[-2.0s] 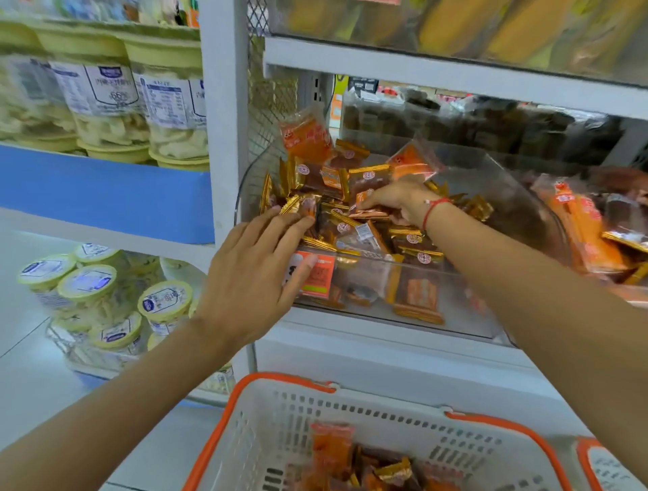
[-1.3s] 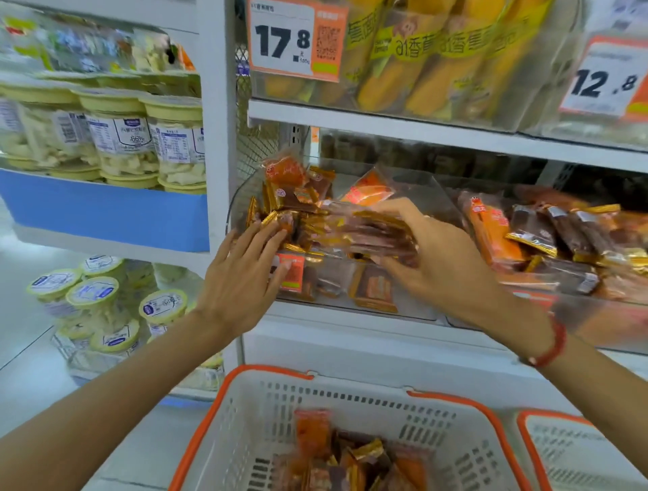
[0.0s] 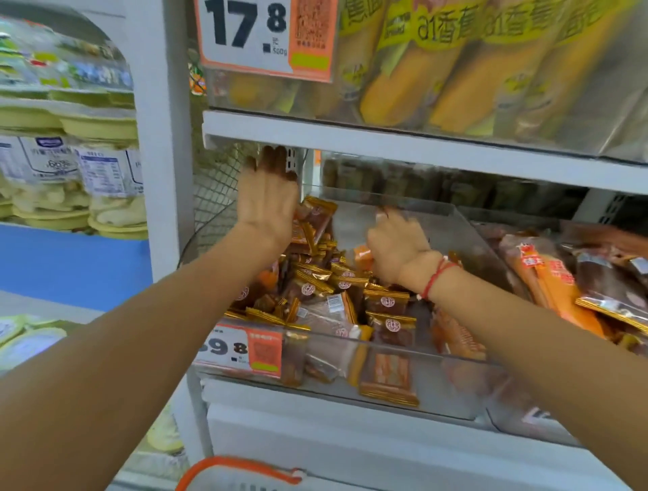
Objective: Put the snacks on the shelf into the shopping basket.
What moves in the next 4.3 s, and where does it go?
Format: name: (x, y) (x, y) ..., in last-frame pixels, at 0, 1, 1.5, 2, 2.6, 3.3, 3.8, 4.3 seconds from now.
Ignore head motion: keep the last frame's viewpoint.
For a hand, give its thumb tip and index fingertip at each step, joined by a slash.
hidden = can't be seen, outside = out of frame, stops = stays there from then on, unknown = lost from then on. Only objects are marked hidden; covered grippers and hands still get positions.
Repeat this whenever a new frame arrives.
small orange snack packet: (296, 211) outside stops
small orange snack packet: (364, 255) outside hidden hidden hidden hidden hidden hidden
bunch of brown and gold snack packets: (302, 235) (302, 235) (271, 236) (313, 246) (497, 480) outside hidden hidden
brown and gold snack packet: hidden (259, 276) (259, 276) (264, 277) (318, 336) hidden hidden hidden
bunch of brown and gold snack packets: hidden hidden hidden hidden hidden (370, 305) (340, 273) (329, 274)
left hand: (278, 204)/(275, 178) (280, 447)/(284, 379) (231, 303)/(238, 284) (239, 292)/(234, 280) (293, 321)/(257, 346) (310, 409)/(317, 384) (281, 313)/(278, 316) (281, 313)/(277, 317)
right hand: (374, 251)/(374, 234) outside (284, 267)/(276, 215) (306, 271)/(314, 232) outside/(465, 407) outside (334, 269)/(345, 246) (327, 295)/(320, 285)

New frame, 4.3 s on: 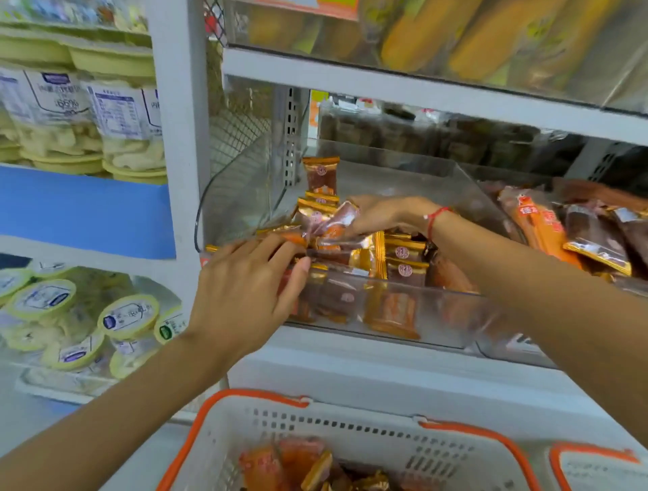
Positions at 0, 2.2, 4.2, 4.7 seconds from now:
bunch of brown and gold snack packets: hidden hidden (346, 249) (416, 452)
left hand: (300, 256)/(293, 262) (308, 258)/(324, 222) (300, 302)/(297, 262) (290, 311)/(288, 262)
right hand: (335, 245)/(328, 236) (422, 285)/(409, 261) (352, 281)/(360, 259) outside/(394, 421)

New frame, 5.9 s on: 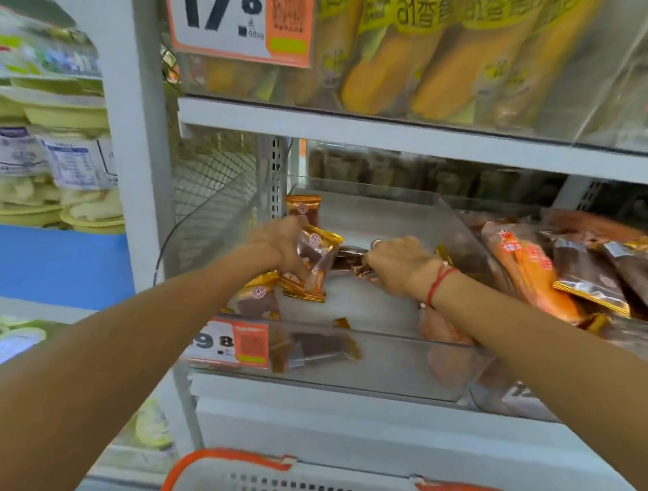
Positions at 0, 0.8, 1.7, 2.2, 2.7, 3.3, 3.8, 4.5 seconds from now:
bunch of brown and gold snack packets: (312, 261) (305, 465) hidden hidden hidden hidden hidden hidden
bunch of brown and gold snack packets: (367, 263) (516, 488) hidden hidden hidden hidden hidden hidden
bunch of brown and orange snack packets: (303, 210) (303, 210) (303, 210) (293, 220) (311, 289) (363, 264) hidden hidden
bunch of brown and gold snack packets: (319, 346) (319, 346) (319, 346) (319, 346) (319, 346) (319, 346) (319, 346) (308, 320)
left hand: (313, 276)/(306, 227) outside/(293, 430) (263, 306)/(269, 287) (231, 294)/(245, 299) (231, 293)/(242, 301) (229, 331)/(234, 310) (226, 354)/(233, 308) (231, 356)/(239, 304)
right hand: (368, 268)/(368, 259) outside/(459, 430) (344, 269)/(326, 274) (290, 219)/(303, 222) (297, 285)/(311, 266) (342, 259)/(347, 235) (352, 437)/(323, 411) (285, 317)/(272, 280)

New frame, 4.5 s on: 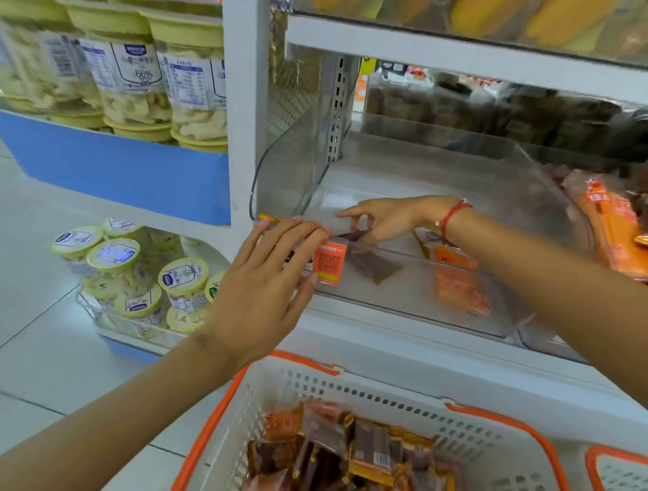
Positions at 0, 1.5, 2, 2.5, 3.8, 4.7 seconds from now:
bunch of brown and gold snack packets: (367, 255) outside hidden hidden hidden hidden
bunch of brown and orange snack packets: (449, 253) (449, 253) (445, 249) (442, 246) (311, 233) (556, 389)
small orange snack packet: (462, 292) (462, 292) (462, 292) (462, 292) (462, 292) (455, 279)
left hand: (312, 270)/(319, 228) (310, 272)/(315, 232) (306, 261)/(303, 227) (303, 268)/(302, 230) (261, 273)/(284, 217) (468, 274)/(437, 263)
right hand: (347, 249)/(334, 217) (462, 455)/(384, 368) unknown

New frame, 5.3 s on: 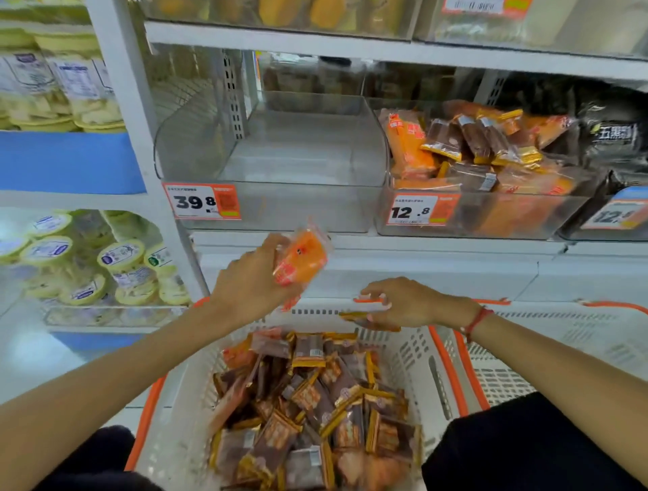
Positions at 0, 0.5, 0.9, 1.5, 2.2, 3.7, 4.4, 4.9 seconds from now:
small orange snack packet: (301, 259) (387, 409) stops
orange snack packet with red print: (408, 142) (408, 142) (410, 136) (430, 124) (344, 284) hidden (353, 371) (353, 371)
bunch of dark brown snack packets: (471, 139) (471, 139) (477, 130) (486, 126) (405, 301) hidden hidden hidden
orange snack packet with red print: hidden hidden hidden hidden (425, 155) (445, 126) (330, 343) (330, 343)
bunch of brown and orange snack packets: hidden hidden hidden hidden (523, 137) (502, 121) (402, 370) (402, 370)
left hand: (312, 286)/(291, 247) (383, 188)/(382, 173) (428, 148)/(384, 106) (433, 135)/(422, 87) (359, 282)/(347, 250) (434, 141)/(442, 108) (366, 284)/(373, 255) (489, 172)/(461, 144)
right hand: (366, 315)/(360, 292) (454, 205)/(440, 197) (429, 139)/(482, 112) (441, 160)/(476, 122) (413, 322)/(396, 278) (493, 146)/(507, 100) (440, 299)/(421, 279) (483, 171)/(475, 142)

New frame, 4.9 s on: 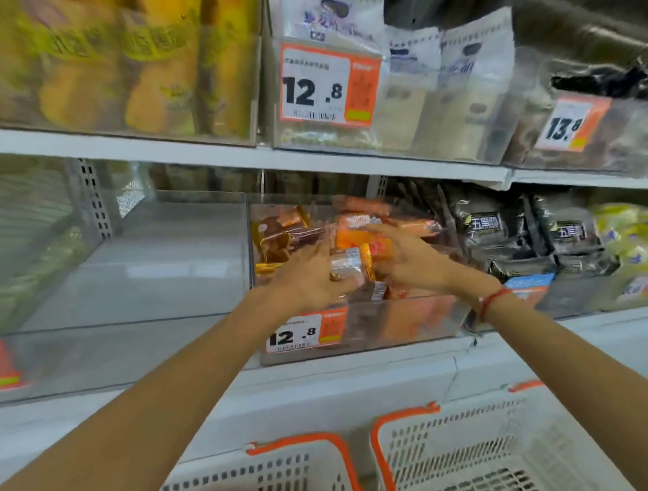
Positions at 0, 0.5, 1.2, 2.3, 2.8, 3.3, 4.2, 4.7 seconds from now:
brown and gold snack packet: (349, 264) (331, 264) (229, 451) hidden hidden hidden hidden hidden
orange snack packet with red print: (362, 239) (352, 304) (329, 449) hidden hidden outside hidden hidden
bunch of brown and gold snack packets: (283, 231) (283, 231) (283, 231) (310, 226) (318, 235) (171, 418) hidden hidden
bunch of orange snack packets: (361, 211) (361, 211) (361, 211) (346, 219) (367, 218) (318, 395) hidden hidden
orange snack packet with red print: (417, 227) (417, 227) (417, 227) (417, 227) (417, 227) (417, 227) (417, 227) (393, 233)
left hand: (374, 277)/(345, 242) (336, 274)/(325, 268) (219, 459)/(210, 467) (310, 243)/(294, 221) (302, 239)/(310, 217) (163, 467)/(175, 402) (353, 300)/(340, 271) (335, 289)/(334, 291)

